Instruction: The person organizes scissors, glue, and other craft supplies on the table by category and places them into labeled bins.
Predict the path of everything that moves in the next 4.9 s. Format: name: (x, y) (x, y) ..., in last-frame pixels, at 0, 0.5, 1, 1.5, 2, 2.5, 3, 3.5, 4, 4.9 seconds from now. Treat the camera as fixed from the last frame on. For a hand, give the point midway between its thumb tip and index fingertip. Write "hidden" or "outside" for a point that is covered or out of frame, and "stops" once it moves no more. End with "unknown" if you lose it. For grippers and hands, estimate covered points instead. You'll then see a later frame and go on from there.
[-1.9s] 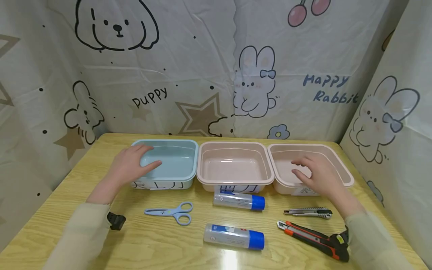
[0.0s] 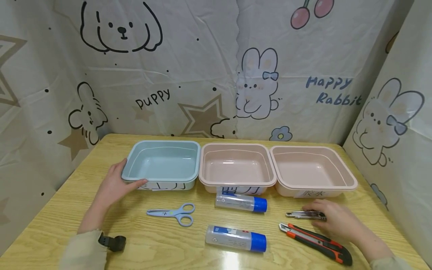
small silver utility knife: (308, 215) (302, 209) (287, 204) (262, 192) (240, 183) (223, 179) (204, 175) (186, 172) (175, 173) (170, 170)
right hand: (303, 213) (299, 208) (285, 202) (261, 191) (240, 183) (223, 178) (206, 174) (189, 172) (177, 173) (172, 172)

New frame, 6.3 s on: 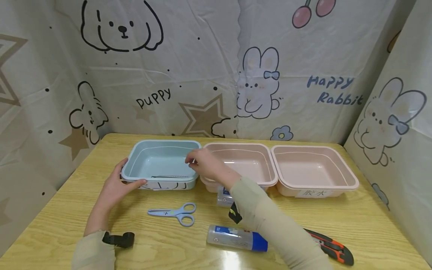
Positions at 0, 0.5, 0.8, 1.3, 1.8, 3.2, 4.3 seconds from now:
orange and black utility knife: (322, 241) (322, 241) (322, 241) (322, 241) (322, 241) (315, 241) (302, 216)
right hand: (188, 163) (215, 164) (233, 170) (261, 183) (283, 201) (297, 233) (286, 210)

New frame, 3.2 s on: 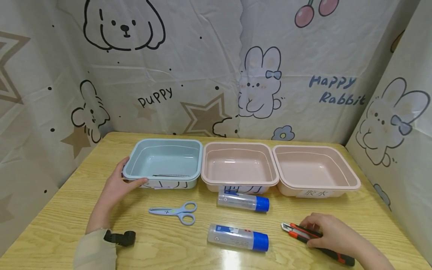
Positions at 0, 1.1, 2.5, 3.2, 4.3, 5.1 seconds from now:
orange and black utility knife: (317, 241) (305, 215) (240, 179) (213, 174) (189, 174) (174, 172)
right hand: (298, 233) (287, 210) (228, 177) (205, 174) (183, 175) (169, 172)

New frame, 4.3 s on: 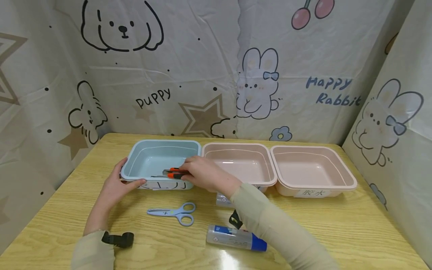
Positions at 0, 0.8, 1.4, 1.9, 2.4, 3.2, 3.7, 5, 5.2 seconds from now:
orange and black utility knife: (187, 174) (172, 173) (165, 164) (164, 166) (164, 174) (174, 175) stops
right hand: (182, 176) (167, 173) (161, 165) (160, 167) (162, 169) (181, 169) (192, 171) (253, 173) (261, 172)

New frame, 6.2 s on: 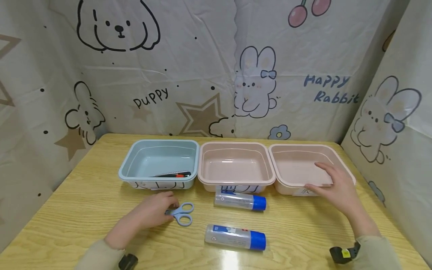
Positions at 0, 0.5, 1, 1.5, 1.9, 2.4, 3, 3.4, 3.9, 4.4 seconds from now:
light blue scissors: (172, 213) (174, 212) (179, 206) (199, 194) (214, 179) (228, 170) (236, 172) (236, 174) (235, 175) (233, 178)
left hand: (177, 211) (178, 211) (184, 204) (202, 195) (214, 180) (228, 171) (236, 172) (236, 174) (236, 170) (236, 166)
right hand: (307, 173) (322, 173) (336, 176) stops

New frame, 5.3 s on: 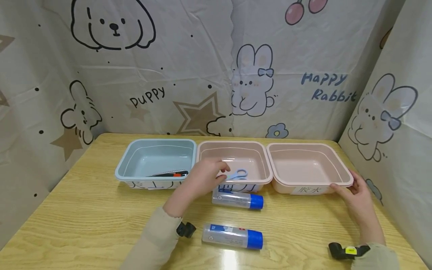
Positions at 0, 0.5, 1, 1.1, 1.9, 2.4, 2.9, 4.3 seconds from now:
clear glue bottle with blue cap: (233, 236) (233, 236) (233, 236) (233, 236) (233, 234) (239, 227) (256, 214) (300, 172)
left hand: (228, 174) (225, 189) (227, 212) (227, 217) (222, 229) (226, 222) (242, 209) (283, 173)

